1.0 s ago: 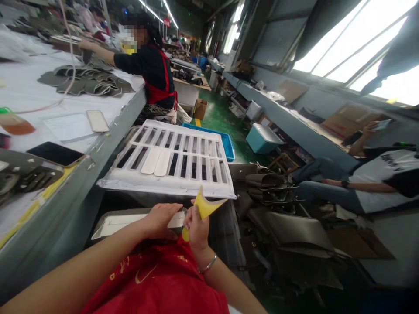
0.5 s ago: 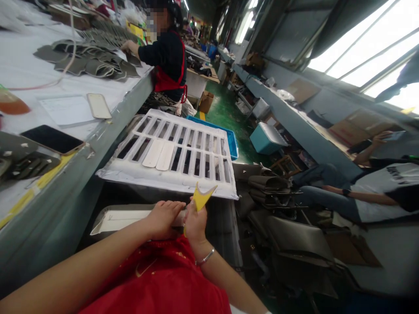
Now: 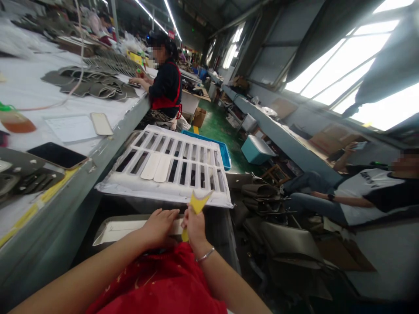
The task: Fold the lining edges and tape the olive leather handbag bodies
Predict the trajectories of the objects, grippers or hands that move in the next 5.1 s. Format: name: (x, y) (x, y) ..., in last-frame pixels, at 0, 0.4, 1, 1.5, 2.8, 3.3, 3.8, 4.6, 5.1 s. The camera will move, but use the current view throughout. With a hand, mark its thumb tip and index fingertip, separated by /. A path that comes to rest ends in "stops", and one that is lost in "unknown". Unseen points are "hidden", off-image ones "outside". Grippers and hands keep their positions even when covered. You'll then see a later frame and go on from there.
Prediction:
yellow plastic scraper tool: (195, 210) (178, 224) (133, 250) (88, 291) (108, 264) hidden hidden (149, 224) (126, 208)
olive leather handbag body with white insert: (136, 230) (140, 230) (149, 227) (147, 232) (157, 226) (162, 222) (160, 223) (145, 227) (142, 228)
left hand: (174, 242)/(179, 213) (84, 231)/(94, 222) (91, 214)/(117, 213) (72, 222)/(113, 213) (107, 213)/(120, 214) (127, 221)/(133, 206) (137, 209)/(133, 197) (100, 227)/(107, 219) (97, 223)/(108, 215)
right hand: (197, 203)/(191, 209) (171, 209)/(170, 222) (132, 231)/(128, 245) (82, 280)/(86, 293) (105, 256)/(100, 270) unknown

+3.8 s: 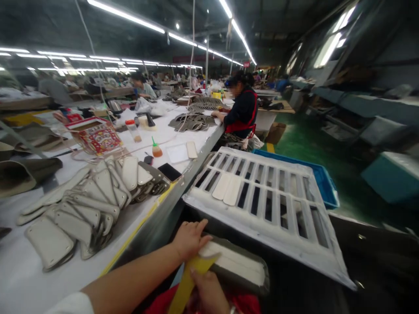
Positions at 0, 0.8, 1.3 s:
yellow plastic scraper tool: hidden (224, 266) (203, 234)
olive leather handbag body with white insert: (230, 264) (215, 263) (211, 261)
left hand: (211, 239)/(208, 223) (183, 244)/(188, 236) (182, 239)/(189, 233)

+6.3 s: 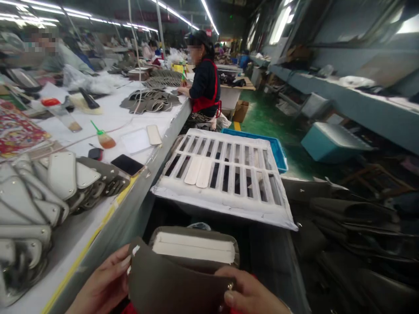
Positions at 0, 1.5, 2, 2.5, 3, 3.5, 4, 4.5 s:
olive leather oval base panel: (178, 286) (187, 249) (190, 248) (192, 247) (192, 249) (193, 247) (195, 251) (194, 250)
right hand: (229, 294)/(215, 283) (238, 252)/(241, 259) (239, 253)/(242, 262) (239, 253)/(242, 264) (240, 254)/(243, 265) (242, 255)/(243, 264) (241, 255)/(243, 265) (242, 256)/(246, 259)

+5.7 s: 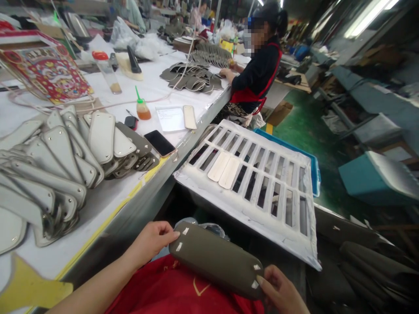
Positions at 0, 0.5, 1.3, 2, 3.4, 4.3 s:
olive leather oval base panel: (217, 260) (216, 259) (217, 258) (218, 257) (217, 258) (225, 275)
left hand: (179, 231)/(170, 240) (179, 233)/(171, 240) (180, 233)/(177, 229) (179, 235)/(179, 228) (201, 266)/(213, 238) (218, 235)/(222, 211)
right hand: (258, 274)/(266, 283) (255, 272)/(266, 282) (259, 275)/(267, 278) (176, 259)/(186, 225) (226, 291)/(230, 244) (263, 250)/(258, 226)

